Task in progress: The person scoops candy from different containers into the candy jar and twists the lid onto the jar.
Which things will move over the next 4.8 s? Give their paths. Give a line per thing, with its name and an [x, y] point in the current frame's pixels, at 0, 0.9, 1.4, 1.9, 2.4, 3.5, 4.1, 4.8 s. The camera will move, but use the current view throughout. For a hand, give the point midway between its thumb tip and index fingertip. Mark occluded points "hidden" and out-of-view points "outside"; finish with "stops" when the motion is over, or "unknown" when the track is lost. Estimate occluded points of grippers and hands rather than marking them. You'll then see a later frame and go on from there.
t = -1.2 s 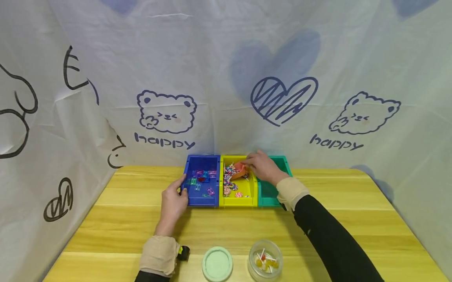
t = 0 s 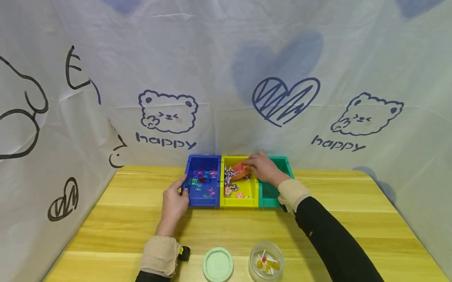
pink plastic scoop: [239, 172] [237, 177] [238, 177] [238, 175] [240, 172] [257, 177] [269, 190] [276, 202]
scoopful of swirl lollipops: [230, 175] [231, 177] [233, 175] [232, 174] [233, 171] [249, 176] [259, 189] [266, 203]
right hand: [242, 163] [239, 167] [243, 167] [246, 168] [248, 167] [267, 172] [280, 185] [286, 193]

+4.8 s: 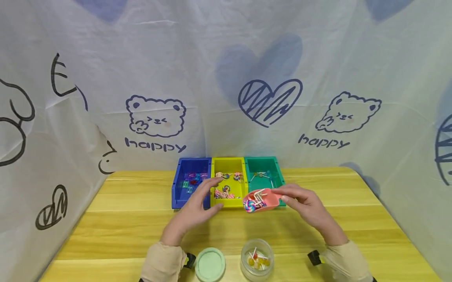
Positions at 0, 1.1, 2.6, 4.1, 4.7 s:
pink plastic scoop: [264, 201] [270, 220] [269, 238] [268, 239] [259, 220]
scoopful of swirl lollipops: [255, 201] [262, 224] [263, 244] [255, 261] [255, 261]
left hand: [222, 189] [248, 244] [250, 248] [249, 248] [236, 227]
right hand: [273, 191] [276, 204] [273, 220] [272, 225] [269, 210]

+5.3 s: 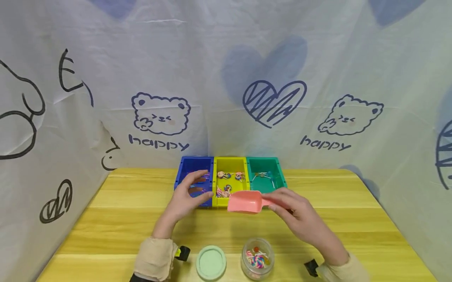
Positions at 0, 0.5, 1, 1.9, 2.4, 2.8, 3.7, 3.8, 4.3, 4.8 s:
pink plastic scoop: [247, 202] [233, 188] [213, 183] [195, 191] [192, 191] [189, 190] [191, 182] [192, 182] [192, 177] [194, 174]
left hand: [209, 180] [180, 173] [180, 180] stops
right hand: [260, 199] [244, 185] [223, 178] [200, 182] [198, 183] [197, 183] [196, 180] [197, 179] [197, 176] [199, 171]

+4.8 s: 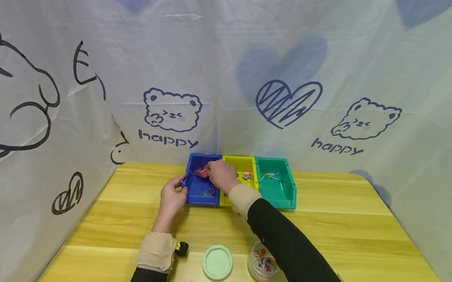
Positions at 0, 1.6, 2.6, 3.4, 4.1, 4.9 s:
pink plastic scoop: [202, 172] [204, 171] [208, 163] [222, 160] [250, 188] [271, 210]
scoopful of translucent square candies: [198, 172] [197, 174] [199, 163] [212, 160] [246, 191] [267, 214]
right hand: [207, 169] [212, 165] [219, 160] [237, 161] [265, 185] [285, 200]

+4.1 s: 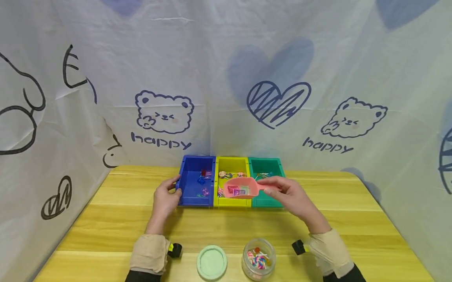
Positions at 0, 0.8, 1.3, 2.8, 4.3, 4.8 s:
pink plastic scoop: [243, 188] [264, 209] [271, 227] [270, 241] [264, 211] [262, 180]
scoopful of translucent square candies: [239, 190] [259, 213] [267, 231] [264, 243] [257, 258] [257, 258]
left hand: [180, 180] [187, 173] [215, 182] [253, 246] [241, 213] [220, 181]
right hand: [258, 184] [277, 199] [280, 212] [277, 224] [277, 202] [277, 183]

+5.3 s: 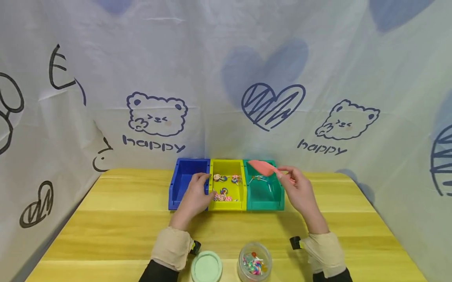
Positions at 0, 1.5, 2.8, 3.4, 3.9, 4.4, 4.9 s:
pink plastic scoop: [263, 168] [268, 184] [265, 181] [264, 181] [263, 176] [263, 174] [257, 174]
right hand: [274, 170] [269, 177] [265, 176] [265, 175] [266, 170] [266, 167] [261, 168]

